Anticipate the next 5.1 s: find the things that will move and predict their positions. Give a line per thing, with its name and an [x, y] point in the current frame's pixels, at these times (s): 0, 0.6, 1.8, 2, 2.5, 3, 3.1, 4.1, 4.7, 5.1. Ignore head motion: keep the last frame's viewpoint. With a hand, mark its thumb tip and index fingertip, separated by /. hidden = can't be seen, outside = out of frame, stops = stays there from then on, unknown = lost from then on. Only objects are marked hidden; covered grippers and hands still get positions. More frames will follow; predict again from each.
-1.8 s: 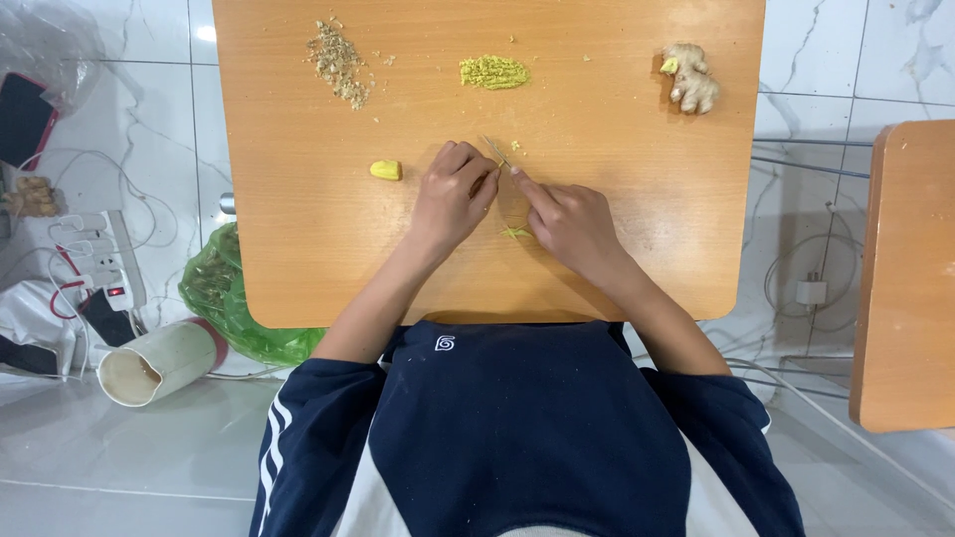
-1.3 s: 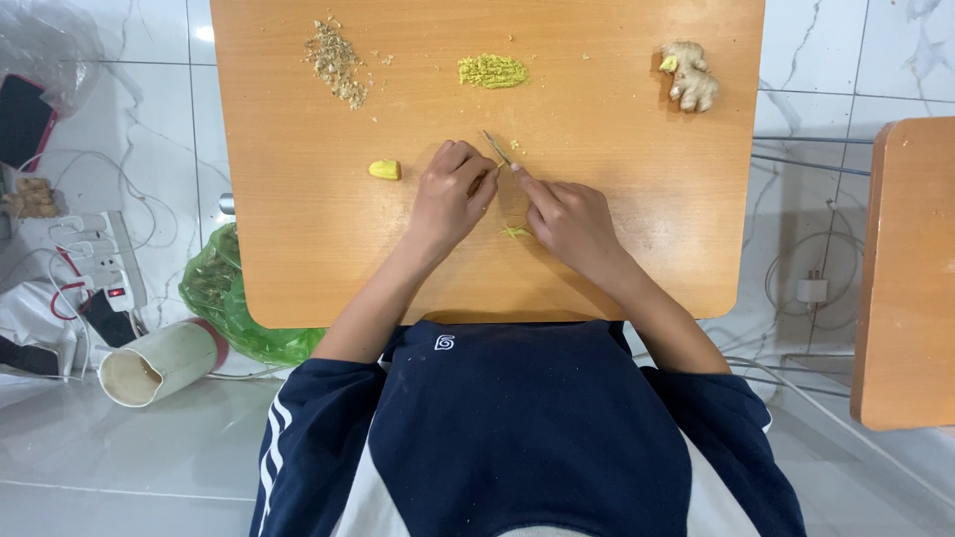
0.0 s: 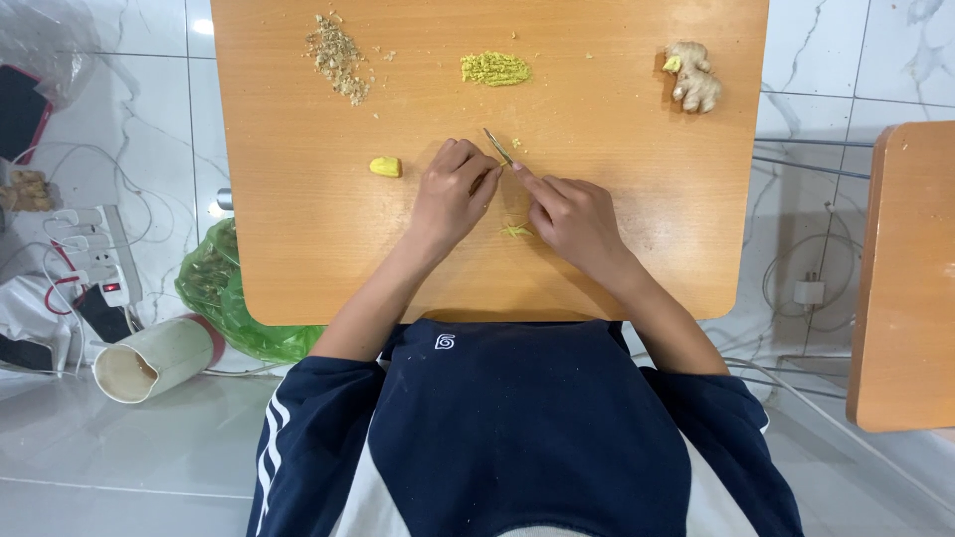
yellow-handled knife: [528, 179] [524, 174] [524, 176] [523, 175] [518, 175] [518, 174] [518, 176] [515, 174] [510, 170] [521, 176]
right hand: [539, 193]/[513, 167] [534, 189]/[514, 168] [534, 184]/[508, 157] [531, 185]/[508, 160] [527, 187]/[505, 165] [527, 181]/[503, 153] [528, 182]/[503, 155] [525, 186]/[502, 163] [518, 175]/[493, 152] [524, 174]/[504, 145]

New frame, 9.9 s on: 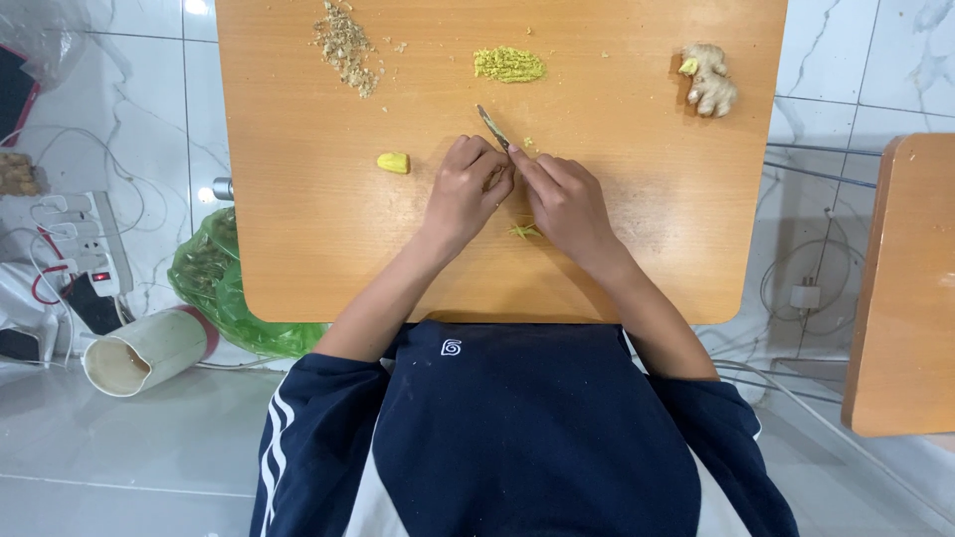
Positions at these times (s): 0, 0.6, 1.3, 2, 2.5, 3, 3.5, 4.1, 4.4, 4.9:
yellow-handled knife: [522, 164] [520, 161] [538, 184] [552, 172] [532, 184] stops
left hand: [508, 166]/[508, 171] [508, 170]/[507, 172] [507, 170]/[506, 170] [511, 166]/[508, 170] [504, 171]/[509, 169] [476, 154]/[496, 119] [477, 155]/[497, 124] [481, 160]/[499, 127] [482, 158]/[500, 129] [500, 160]/[504, 161]
right hand: [528, 170]/[507, 149] [520, 167]/[507, 147] [540, 174]/[518, 142] [558, 163]/[552, 130] [531, 175]/[518, 164] [531, 184]/[517, 161] [533, 180]/[518, 161] [534, 181]/[518, 159] [536, 183]/[519, 159] [530, 170]/[516, 164]

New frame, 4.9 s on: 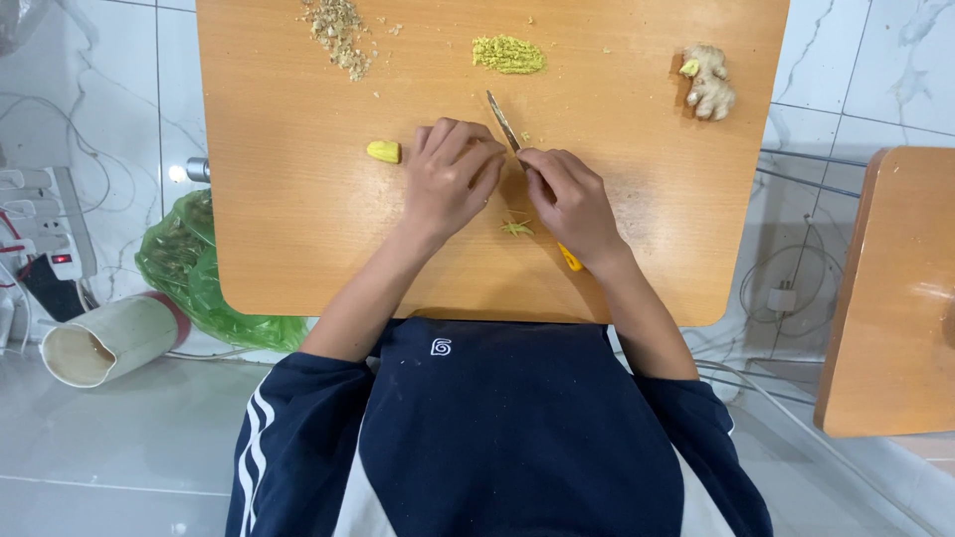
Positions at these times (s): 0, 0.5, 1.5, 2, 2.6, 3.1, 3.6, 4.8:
yellow-handled knife: [531, 179] [532, 178] [532, 173] [532, 170] [578, 161] [548, 180] [550, 171] [565, 172]
left hand: [499, 152]/[503, 153] [504, 160]/[503, 163] [495, 148]/[496, 125] [514, 166]/[488, 116] [500, 153]/[516, 155] [494, 163]/[503, 144] [510, 145]/[505, 147] [499, 147]/[510, 149]
right hand: [531, 165]/[517, 158] [532, 166]/[517, 157] [538, 161]/[528, 149] [539, 160]/[534, 143] [582, 142]/[573, 121] [545, 170]/[533, 152] [552, 160]/[539, 145] [569, 159]/[552, 139]

